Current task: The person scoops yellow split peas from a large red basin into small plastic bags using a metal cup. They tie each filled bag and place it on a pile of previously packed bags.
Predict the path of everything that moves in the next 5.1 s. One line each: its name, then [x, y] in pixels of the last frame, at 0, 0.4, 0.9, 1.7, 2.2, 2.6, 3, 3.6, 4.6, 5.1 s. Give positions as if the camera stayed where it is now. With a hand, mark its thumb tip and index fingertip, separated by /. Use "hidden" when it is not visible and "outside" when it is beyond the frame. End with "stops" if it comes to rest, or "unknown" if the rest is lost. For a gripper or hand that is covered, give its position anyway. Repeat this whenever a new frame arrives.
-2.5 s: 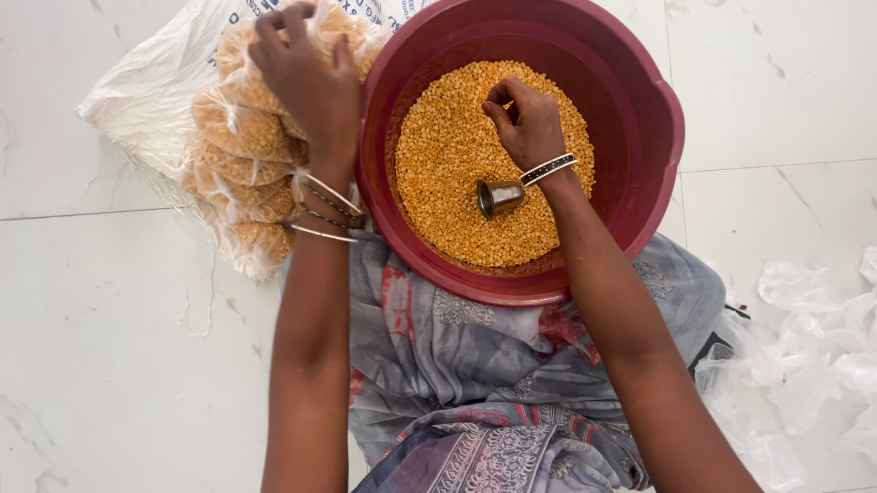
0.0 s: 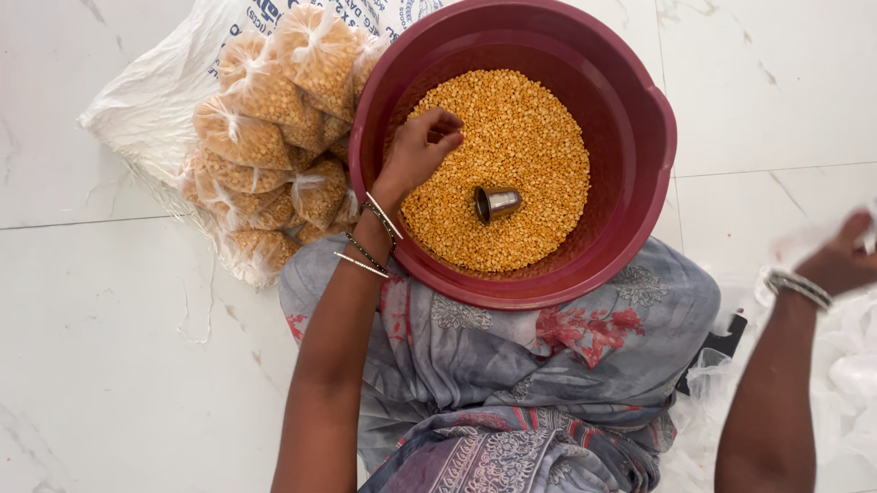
small metal cup: [497, 203] [497, 203] [497, 203] [497, 203] [497, 203] [497, 203] [497, 203] [497, 203] [487, 207] [479, 151]
small clear plastic bag: hidden [651, 109] [472, 134] [482, 135] [455, 128] [467, 127] [460, 114] [453, 115] stops
left hand: [460, 137]/[459, 127] [471, 118]/[459, 107] [482, 129]/[461, 85] [458, 127]/[470, 114] [451, 106]/[445, 90] [439, 147]/[465, 120] [441, 113]/[438, 91] [445, 112]/[431, 110] [418, 91]/[437, 110] [418, 92]/[430, 113]

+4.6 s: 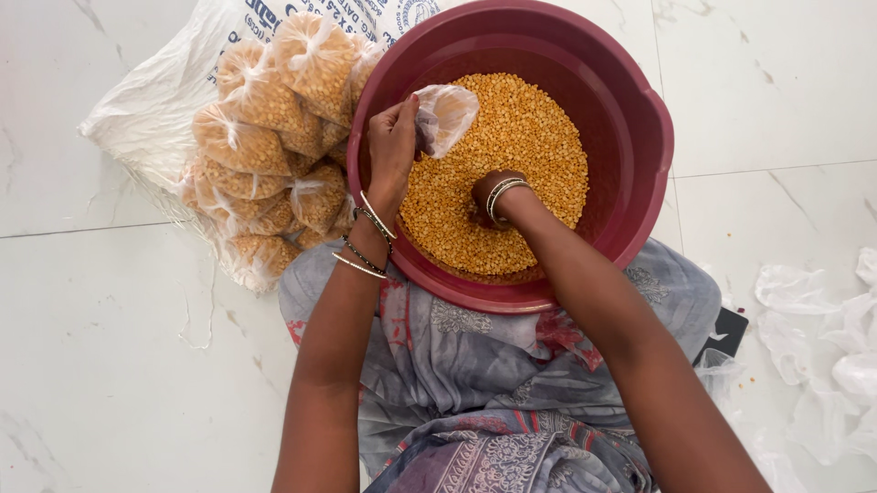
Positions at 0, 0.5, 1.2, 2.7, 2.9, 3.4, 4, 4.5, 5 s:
small metal cup: [484, 208] [474, 153] [501, 85] [470, 150] [496, 136] [479, 213] [487, 107] [489, 88] [456, 147]
small clear plastic bag: [444, 118] [442, 120] [439, 118] [445, 162] [449, 156] [442, 149] [442, 158] [440, 156] [434, 159]
left hand: [412, 94]/[431, 113] [412, 95]/[425, 116] [409, 94]/[411, 123] [434, 135]/[431, 143] [438, 118]/[433, 127] [427, 111]/[421, 118] [435, 121]/[425, 127] [433, 113]/[426, 123] [427, 112]/[420, 119]
right hand: [487, 222]/[483, 212] [468, 152]/[481, 149] [488, 102]/[516, 94] [462, 178]/[462, 126] [476, 153]/[497, 116] [465, 202]/[486, 203] [484, 130]/[492, 120] [485, 111]/[509, 95] [446, 172]/[455, 119]

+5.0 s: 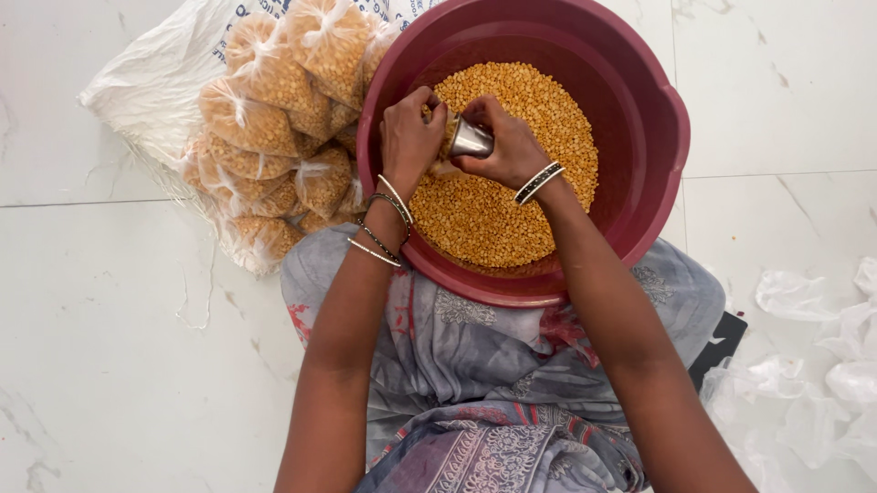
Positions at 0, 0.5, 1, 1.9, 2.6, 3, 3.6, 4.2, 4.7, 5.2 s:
small metal cup: [470, 140] [467, 134] [479, 158] [501, 201] stops
small clear plastic bag: [445, 151] [449, 152] [451, 153] [474, 145] [465, 155] [457, 162] [446, 173] [475, 174] [457, 169] [460, 171]
left hand: [441, 103]/[433, 109] [438, 107]/[430, 108] [443, 108]/[435, 114] [443, 134]/[445, 131] [450, 125]/[440, 144] [440, 105]/[440, 125] [457, 125]/[462, 140] [473, 159]/[465, 146] [459, 150]/[452, 143] [466, 158]/[455, 145]
right hand: [457, 165]/[469, 111] [466, 153]/[456, 114] [482, 142]/[491, 120] [513, 122]/[515, 105] [500, 128]/[496, 124] [476, 163]/[478, 157] [462, 149]/[468, 134] [483, 122]/[486, 116] [466, 156]/[468, 141] [469, 138]/[474, 135]

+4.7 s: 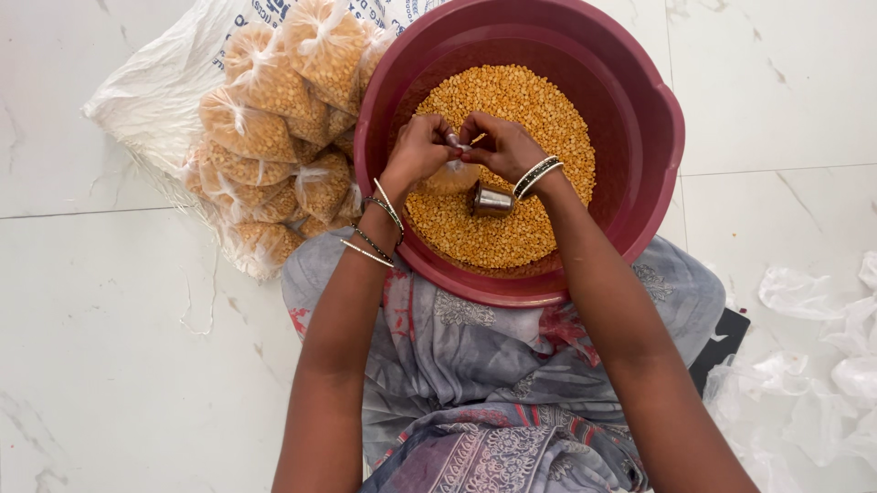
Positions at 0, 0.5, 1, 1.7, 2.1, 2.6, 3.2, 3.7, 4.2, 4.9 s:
left hand: [456, 152]/[449, 145] [463, 160]/[452, 148] [467, 151]/[462, 141] [446, 147]/[447, 139] [445, 139]/[446, 132] [446, 141]/[445, 138] [442, 137]/[446, 134] [444, 131]/[441, 127] [454, 138]/[445, 134] [446, 140]/[440, 138]
right hand: [462, 158]/[464, 143] [465, 140]/[470, 137] [470, 147]/[467, 146] [460, 161]/[462, 135] [455, 154]/[457, 134] [459, 159]/[462, 144] [459, 148]/[465, 133] [458, 140]/[459, 136] [467, 136]/[463, 145] [459, 151]/[465, 152]

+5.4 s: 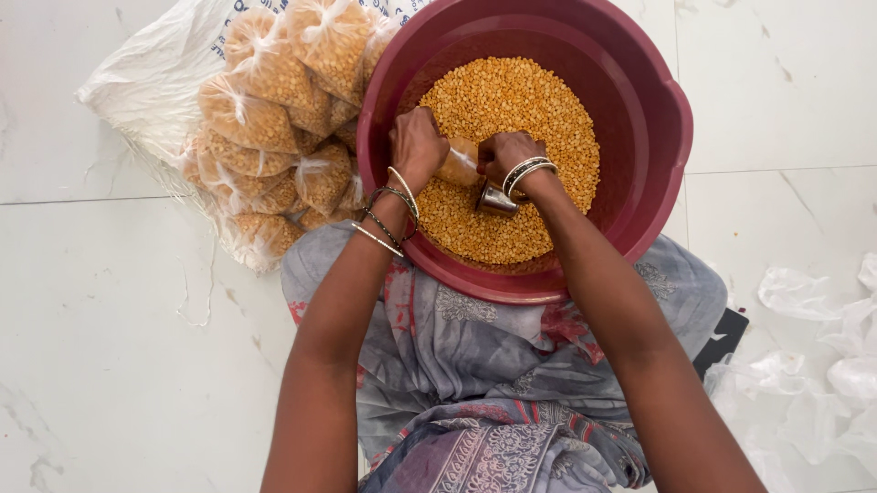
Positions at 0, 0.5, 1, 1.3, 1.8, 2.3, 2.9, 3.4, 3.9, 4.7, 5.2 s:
small clear plastic bag: [459, 162] [473, 159] [463, 136] [362, 49] [273, 49] stops
small clear plastic bag: hidden hidden hidden hidden hidden hidden hidden [742, 391] [739, 383] [865, 284] [515, 109]
left hand: [430, 142]/[431, 136] [460, 159]/[462, 131] [454, 125]/[449, 122] [358, 29]/[341, 36] [309, 47]/[265, 15] [431, 131]/[441, 119] [432, 136]/[437, 142] [430, 136]/[435, 139] [433, 135]/[436, 140] [433, 135]/[436, 142] [484, 132]/[473, 71]
right hand: [479, 170]/[482, 167] [472, 145]/[479, 146] [487, 108]/[496, 110] [487, 113]/[496, 115] [484, 123]/[496, 122] [490, 128]/[498, 126] [793, 214]/[809, 204] [757, 381]/[789, 406] [746, 385]/[756, 385] [808, 288]/[819, 310] [547, 91]/[553, 87]

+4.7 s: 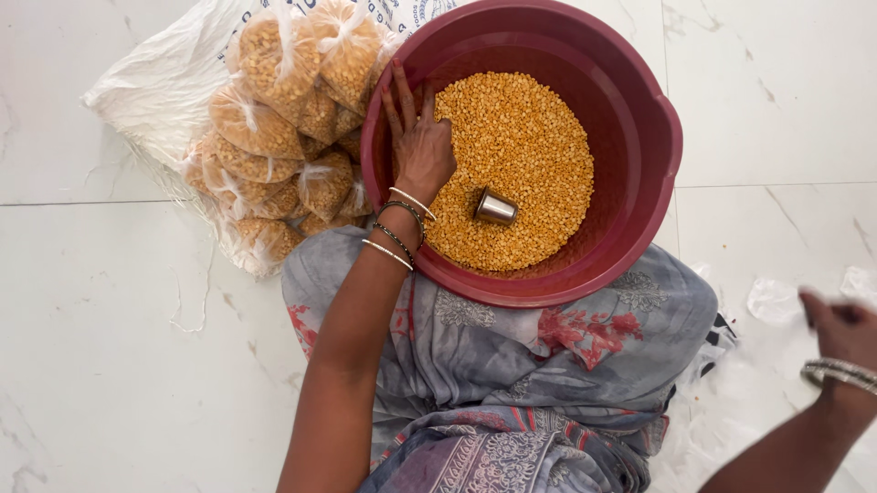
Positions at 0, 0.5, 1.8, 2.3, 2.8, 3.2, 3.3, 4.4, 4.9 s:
small metal cup: [496, 208] [496, 208] [496, 208] [496, 208] [496, 208] [496, 208] [496, 208] [484, 151] [507, 90]
small clear plastic bag: [852, 294] [517, 120] [504, 147] [454, 96] [463, 99] [467, 129] [468, 131] [449, 145] [448, 135]
left hand: [436, 144]/[438, 150] [486, 142]/[476, 82] [489, 134]/[494, 121] [455, 104]/[451, 106] [454, 110]/[450, 109] [445, 99]/[454, 108] [436, 94]/[446, 104] [447, 97]/[450, 127] [435, 90]/[444, 107]
right hand: [798, 298]/[808, 319] [549, 103]/[555, 99] [531, 109]/[520, 97] [469, 124]/[489, 114] [487, 118]/[493, 112] [503, 116]/[498, 107] [500, 117]/[493, 111] [485, 150]/[490, 144] [498, 116]/[521, 111]

